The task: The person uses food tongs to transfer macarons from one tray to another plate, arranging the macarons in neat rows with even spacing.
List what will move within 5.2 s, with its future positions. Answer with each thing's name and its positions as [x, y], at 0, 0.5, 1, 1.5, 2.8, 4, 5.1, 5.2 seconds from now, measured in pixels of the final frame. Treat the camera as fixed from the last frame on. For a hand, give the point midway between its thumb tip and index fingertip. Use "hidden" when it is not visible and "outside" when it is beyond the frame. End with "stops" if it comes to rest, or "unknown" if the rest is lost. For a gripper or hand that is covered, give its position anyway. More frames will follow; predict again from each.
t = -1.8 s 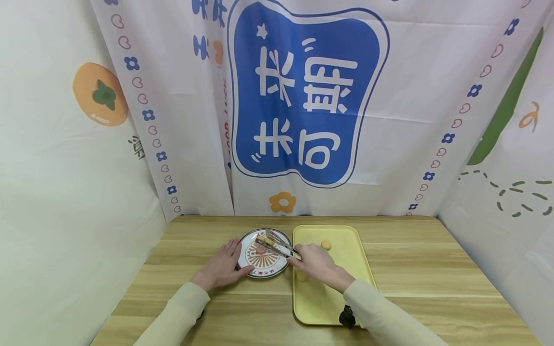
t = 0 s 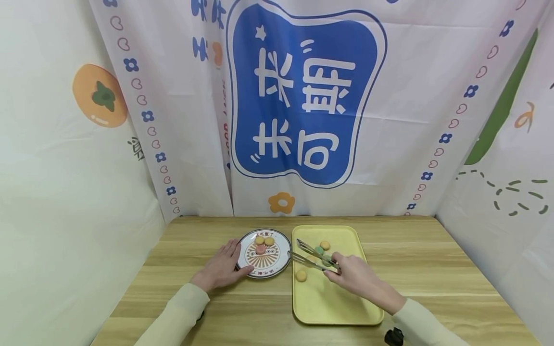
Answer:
metal food tongs: [315, 258] [326, 259] [338, 259] [343, 263] [342, 265] [330, 257] [306, 253] [303, 254]
green macaron: [327, 260] [327, 260] [327, 260] [327, 260] [327, 258] [315, 251] [291, 247] [287, 248]
right hand: [321, 269] [333, 270] [344, 271] [348, 274] [347, 277] [336, 270] [311, 266] [307, 266]

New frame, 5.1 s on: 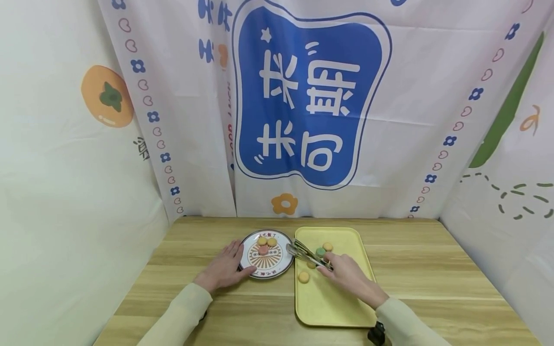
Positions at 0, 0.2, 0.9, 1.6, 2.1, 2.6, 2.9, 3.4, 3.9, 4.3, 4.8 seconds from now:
metal food tongs: [309, 255] [305, 255] [295, 253] [289, 253] [286, 251] [289, 250] [292, 250] [303, 251] [314, 248] [322, 249] [333, 249]
green macaron: [293, 248] [290, 249] [280, 248] [275, 248] stops
right hand: [313, 267] [310, 267] [298, 264] [293, 262] [291, 262] [294, 259] [298, 260] [307, 261] [317, 260] [325, 259] [336, 260]

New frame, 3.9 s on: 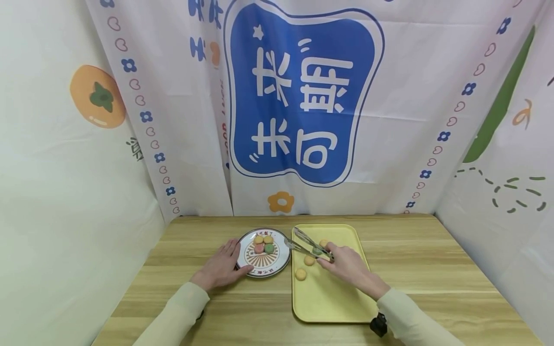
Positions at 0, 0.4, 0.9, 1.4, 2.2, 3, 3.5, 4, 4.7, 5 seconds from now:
metal food tongs: [311, 246] [319, 247] [329, 246] [336, 248] [339, 248] [338, 248] [335, 246] [325, 245] [306, 249] [297, 251]
orange macaron: [324, 243] [324, 243] [324, 243] [324, 243] [324, 243] [325, 242] [321, 238] [310, 235] [290, 240] [282, 243]
right hand: [314, 257] [322, 256] [332, 257] [339, 259] [342, 259] [342, 260] [339, 258] [328, 257] [310, 260] [302, 263]

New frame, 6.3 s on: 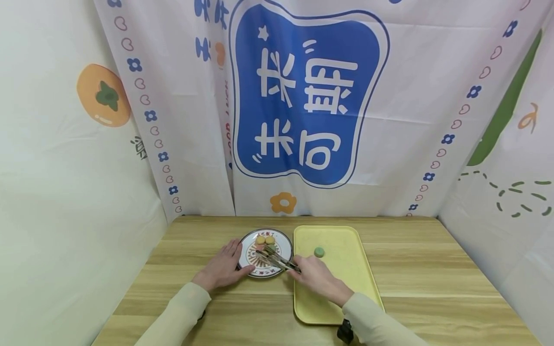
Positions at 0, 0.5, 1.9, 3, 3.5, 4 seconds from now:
metal food tongs: [278, 259] [275, 261] [292, 259] [314, 257] [323, 255] [333, 255]
right hand: [284, 270] [281, 271] [297, 271] [319, 269] [328, 268] [336, 268]

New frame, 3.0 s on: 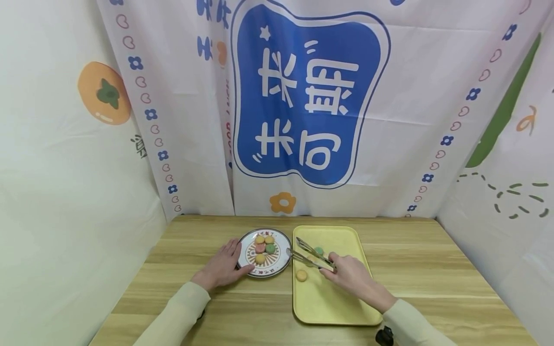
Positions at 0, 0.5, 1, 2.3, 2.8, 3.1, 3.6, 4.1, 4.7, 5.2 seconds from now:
metal food tongs: [313, 257] [323, 254] [332, 255] [334, 256] [333, 256] [333, 255] [326, 252] [310, 252] [294, 255] [286, 259]
green macaron: [319, 251] [319, 251] [319, 251] [319, 250] [319, 247] [319, 246] [312, 242] [297, 242] [280, 246] [272, 252]
right hand: [318, 269] [328, 268] [336, 268] [338, 269] [338, 269] [337, 268] [329, 265] [315, 265] [298, 268] [292, 272]

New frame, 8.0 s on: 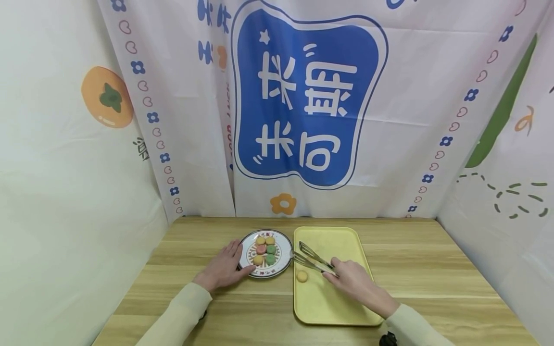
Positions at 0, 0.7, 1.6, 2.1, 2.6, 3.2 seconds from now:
metal food tongs: [314, 259] [323, 263] [324, 264] [315, 257] [299, 257] [281, 257]
orange macaron: [310, 261] [310, 261] [309, 258] [299, 250] [285, 250] [266, 249]
right hand: [321, 273] [329, 276] [329, 276] [321, 271] [305, 270] [288, 270]

